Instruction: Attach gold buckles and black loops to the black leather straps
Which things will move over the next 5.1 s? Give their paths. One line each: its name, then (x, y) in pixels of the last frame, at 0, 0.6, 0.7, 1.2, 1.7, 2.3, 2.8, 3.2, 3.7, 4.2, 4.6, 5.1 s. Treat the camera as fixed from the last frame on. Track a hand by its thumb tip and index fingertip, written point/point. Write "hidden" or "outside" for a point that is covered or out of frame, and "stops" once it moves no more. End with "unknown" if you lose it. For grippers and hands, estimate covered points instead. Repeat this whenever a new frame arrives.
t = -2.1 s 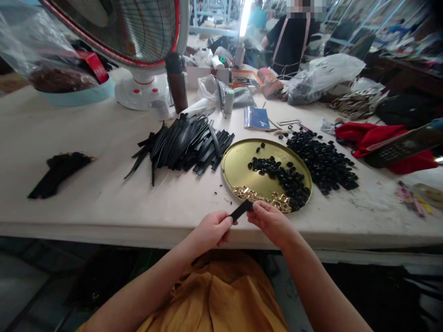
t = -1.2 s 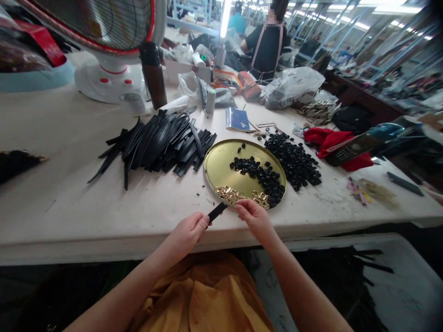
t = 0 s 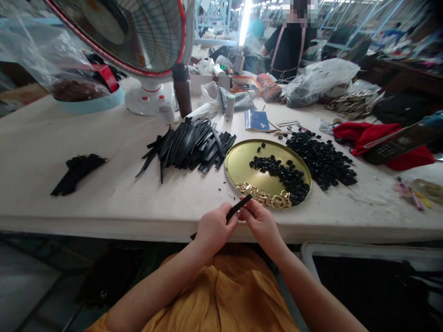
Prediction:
black leather strap: (235, 208) (225, 211) (225, 212) (222, 217) (228, 223) (224, 222) (222, 219) (227, 217) (228, 218) (228, 218) (231, 221) (232, 223)
gold buckle: (242, 208) (239, 209) (238, 209) (233, 216) (229, 224) (221, 225) (224, 219) (223, 222) (226, 220) (223, 224) stops
left hand: (236, 214)/(233, 219) (220, 214)/(220, 224) (219, 216)/(219, 226) (218, 218)/(216, 228) (224, 226)/(227, 235) (219, 229)/(227, 231) (219, 225)/(225, 230) (223, 225)/(226, 227) (223, 228)/(225, 230) (225, 228)/(223, 232) (225, 227)/(220, 233) (228, 230)/(221, 235)
right hand: (239, 211)/(235, 206) (238, 210)/(234, 198) (237, 211)/(234, 201) (236, 216)/(230, 207) (233, 228)/(227, 213) (227, 227)/(222, 212) (227, 222)/(224, 211) (226, 225)/(222, 216) (229, 222)/(229, 218) (227, 223)/(226, 222) (227, 227)/(227, 227) (236, 223)/(230, 229)

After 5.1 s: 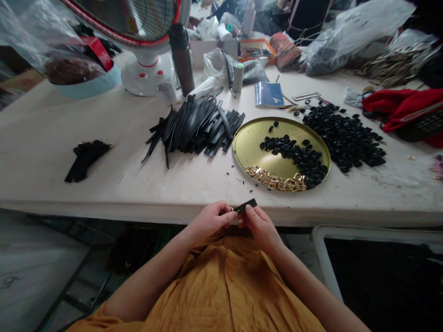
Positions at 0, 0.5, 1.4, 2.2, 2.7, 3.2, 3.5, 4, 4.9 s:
black leather strap: (242, 207) (246, 208) (253, 181) (255, 187) (256, 191) (255, 184) (256, 184) (259, 185) (247, 179)
small black loop: hidden hidden hidden hidden hidden (321, 164) (326, 161) (305, 162) (257, 176)
left hand: (238, 214)/(230, 219) (240, 215)/(230, 219) (250, 185)/(243, 194) (254, 191)/(252, 179) (252, 197)/(253, 186) (254, 188)/(251, 195) (256, 186)/(252, 194) (258, 189)/(254, 196) (247, 182)/(245, 190)
right hand: (246, 207)/(240, 213) (240, 211)/(241, 217) (250, 180)/(252, 183) (258, 188)/(258, 190) (252, 194)/(255, 198) (324, 163)/(322, 165) (324, 161)/(322, 162) (308, 162)/(307, 161) (259, 178)/(258, 171)

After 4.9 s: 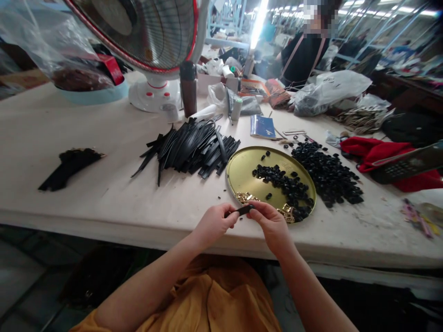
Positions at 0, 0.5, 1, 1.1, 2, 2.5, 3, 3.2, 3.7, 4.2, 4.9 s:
black leather strap: (239, 211) (239, 217) (245, 226) (246, 228) (236, 230) (244, 225) (235, 246) (231, 250) (226, 236) (229, 230) (213, 201)
gold buckle: hidden hidden hidden hidden hidden (233, 223) (241, 234) (243, 239) (245, 227) (240, 226) (227, 206)
small black loop: hidden hidden hidden hidden hidden hidden hidden hidden hidden (230, 232) (216, 205)
small black loop: (249, 208) (245, 218) (249, 222) (250, 223) (244, 225) (238, 227) (241, 242) (241, 245) (236, 231) (235, 232) (221, 206)
left hand: (239, 215)/(237, 223) (236, 220)/(235, 227) (240, 225)/(238, 234) (239, 227)/(239, 235) (236, 231)/(236, 238) (235, 229)/(238, 221) (236, 238)/(231, 228) (235, 245)/(228, 243) (231, 240)/(234, 231) (232, 235)/(234, 220) (222, 189)/(214, 188)
right hand: (251, 212)/(250, 203) (247, 219)/(245, 211) (253, 221)/(255, 221) (253, 223)/(253, 224) (247, 224)/(247, 222) (242, 224)/(238, 223) (243, 239)/(237, 240) (244, 240)/(242, 244) (239, 228)/(240, 224) (237, 226)/(236, 227) (227, 210)/(226, 202)

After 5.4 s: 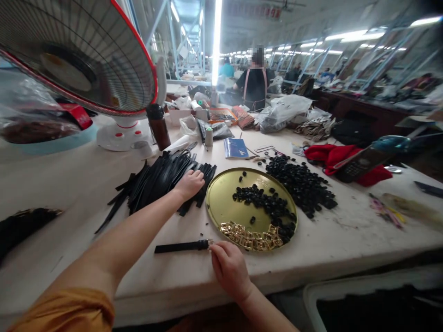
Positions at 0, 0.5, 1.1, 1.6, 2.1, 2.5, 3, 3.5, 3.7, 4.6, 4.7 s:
black leather strap: hidden (220, 220) (223, 251) (216, 252) (217, 273) (219, 290) (214, 265) (212, 244) (211, 248) (218, 289) (219, 291)
gold buckle: hidden hidden hidden hidden hidden hidden (245, 239) (232, 235) (221, 253) (231, 280) (230, 282)
small black loop: hidden (264, 204) (255, 213) (227, 240) (228, 260) (225, 285) hidden hidden hidden hidden hidden
left hand: (202, 183)/(203, 186) (213, 228)/(217, 226) (221, 261)/(222, 264) (214, 259)/(216, 262) (213, 280)/(218, 286) (215, 294)/(221, 300) (211, 272)/(213, 286) (219, 246)/(214, 259) (222, 250)/(218, 258) (215, 298)/(218, 308) (215, 299)/(220, 309)
right hand: (214, 256)/(208, 251) (266, 207)/(263, 204) (256, 216)/(252, 209) (230, 240)/(231, 238) (229, 261)/(230, 253) (228, 281)/(229, 273) (241, 242)/(242, 240) (234, 235)/(237, 236) (221, 259)/(225, 262) (232, 277)/(228, 266) (230, 280)/(227, 269)

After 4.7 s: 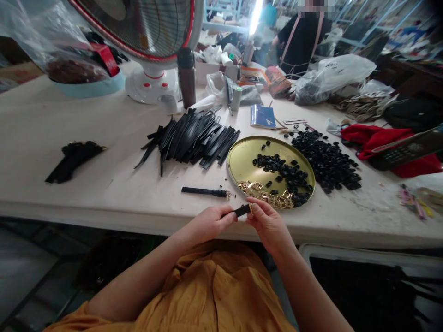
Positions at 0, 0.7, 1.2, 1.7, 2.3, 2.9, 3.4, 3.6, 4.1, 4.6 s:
black leather strap: (239, 212) (240, 210) (243, 211) (244, 200) (247, 199) (241, 210) (233, 211) (230, 212) (232, 217) (233, 224)
gold buckle: (250, 208) (237, 216) hidden hidden hidden (238, 211) (243, 212) (246, 207) (247, 212) (246, 220)
small black loop: hidden hidden hidden (275, 188) (256, 196) (244, 210) (242, 219) (238, 212) (238, 215) (238, 222)
left hand: (237, 215)/(238, 224) (240, 214)/(234, 221) (245, 216)/(235, 223) (246, 201)/(245, 206) (251, 199)/(249, 206) (237, 211)/(239, 202) (237, 211)/(232, 209) (235, 215)/(236, 212) (232, 221)/(233, 220) (231, 228)/(235, 229)
right hand: (251, 206)/(247, 201) (243, 207)/(243, 215) (244, 215)/(245, 216) (275, 189)/(273, 188) (261, 193)/(260, 194) (252, 208)/(247, 213) (241, 211)/(239, 213) (241, 206)/(246, 213) (241, 210)/(244, 207) (241, 222)/(242, 222)

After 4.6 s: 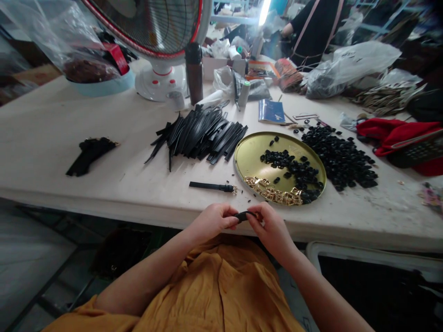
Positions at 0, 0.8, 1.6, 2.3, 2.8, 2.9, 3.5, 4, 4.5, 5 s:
black leather strap: (239, 217) (233, 213) (209, 184) stops
black leather strap: hidden hidden hidden (223, 246) (224, 255) (225, 249) (226, 225) (246, 202) (254, 208) (253, 208)
gold buckle: (253, 214) hidden hidden (235, 189) stops
small black loop: (241, 217) (235, 213) (230, 198) (226, 187) stops
small black loop: (245, 216) (239, 213) (234, 198) (231, 187) stops
small black loop: hidden hidden hidden (279, 177) (263, 186) (260, 194) (254, 198) (255, 199) (264, 206) (260, 206)
left hand: (238, 220)/(241, 222) (234, 214)/(229, 221) (214, 159)/(209, 158) (241, 208)/(243, 203) (241, 220)/(252, 209) (242, 217)/(253, 210) (245, 203)/(252, 199) (248, 202)/(247, 210) (255, 210)/(251, 221) (254, 210)/(252, 220)
right hand: (248, 215)/(249, 215) (240, 207)/(241, 208) (225, 182)/(225, 174) (279, 180)/(274, 173) (264, 184)/(263, 185) (261, 193)/(260, 194) (256, 195)/(253, 192) (258, 199)/(254, 195) (267, 206)/(263, 200) (262, 207)/(261, 208)

